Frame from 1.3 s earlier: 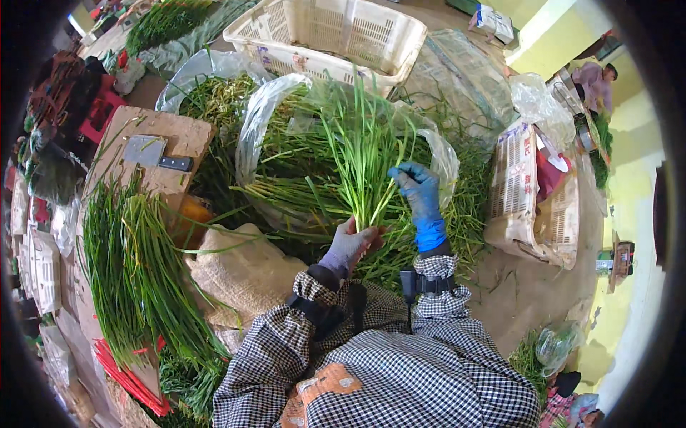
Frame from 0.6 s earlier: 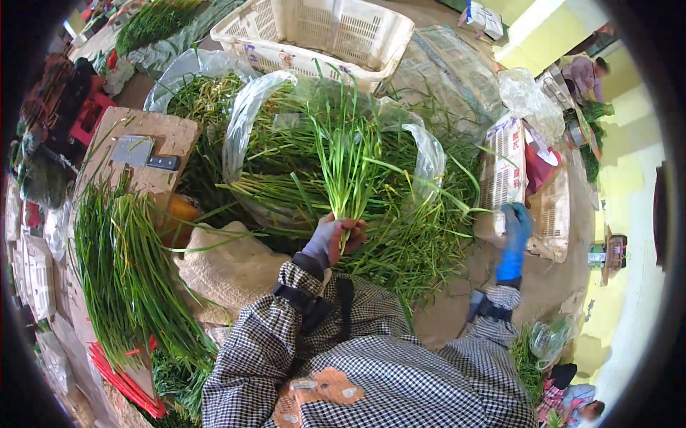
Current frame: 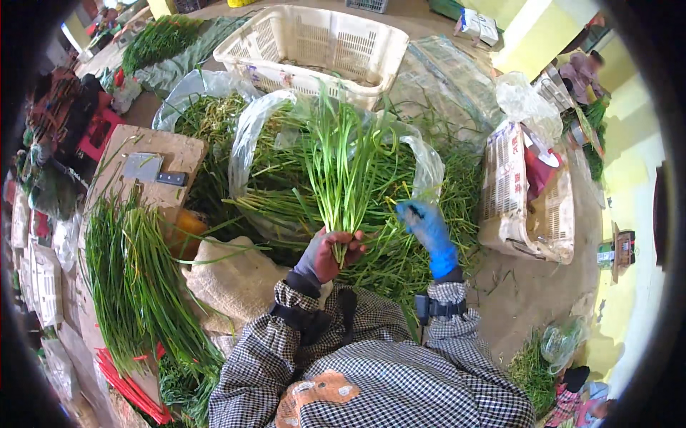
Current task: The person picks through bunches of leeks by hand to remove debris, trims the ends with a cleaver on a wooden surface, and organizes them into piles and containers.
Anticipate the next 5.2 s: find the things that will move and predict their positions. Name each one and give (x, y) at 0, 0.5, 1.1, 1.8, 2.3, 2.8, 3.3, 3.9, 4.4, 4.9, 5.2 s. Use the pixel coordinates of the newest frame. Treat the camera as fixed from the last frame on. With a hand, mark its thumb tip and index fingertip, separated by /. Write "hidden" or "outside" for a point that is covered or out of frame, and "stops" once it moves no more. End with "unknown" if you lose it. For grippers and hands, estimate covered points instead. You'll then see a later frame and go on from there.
bunch of green leeks: (340, 177) (332, 179) (331, 179) (330, 182) (317, 174) (318, 173) (326, 175) (372, 173) (390, 180) (366, 191) (424, 190)
few yellowish leek stalks: hidden (375, 168) (384, 184) (364, 186) (417, 169) (489, 178) hidden hidden hidden hidden hidden
left hand: (330, 236)/(351, 235) (344, 227)/(351, 222) (345, 225)/(351, 219) (354, 231)/(351, 223) (335, 224)/(340, 219) (335, 223)/(338, 216) (339, 226)/(347, 221) (369, 257)/(364, 223) (366, 236)/(359, 216) (259, 147)/(266, 142) (207, 164)/(213, 157)
right hand: (400, 210)/(400, 212) (374, 195)/(375, 196) (389, 192)/(388, 192) (358, 225)/(361, 226) (432, 210)/(426, 207) (503, 224)/(499, 221) (427, 249)/(433, 242) (362, 215)/(355, 210) (399, 215)/(382, 222) (384, 239)/(378, 247) (434, 226)/(419, 237)

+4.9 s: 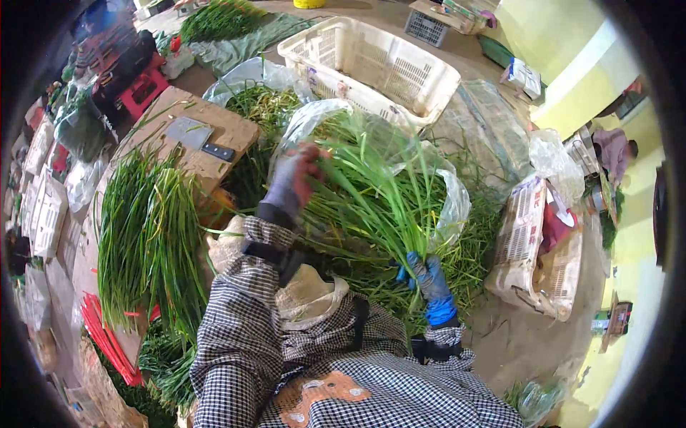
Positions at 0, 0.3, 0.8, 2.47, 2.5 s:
bunch of green leeks: (402, 209) (451, 220) (456, 218) (167, 90) (170, 85)
left hand: (313, 144)/(320, 142) (258, 147)/(264, 142) (335, 186)/(338, 184) (184, 92)/(187, 89) (188, 90)/(191, 89)
right hand: (408, 256)/(399, 263) (454, 254)/(438, 262) (459, 252)/(441, 261) (194, 146)/(203, 133) (193, 145)/(200, 132)

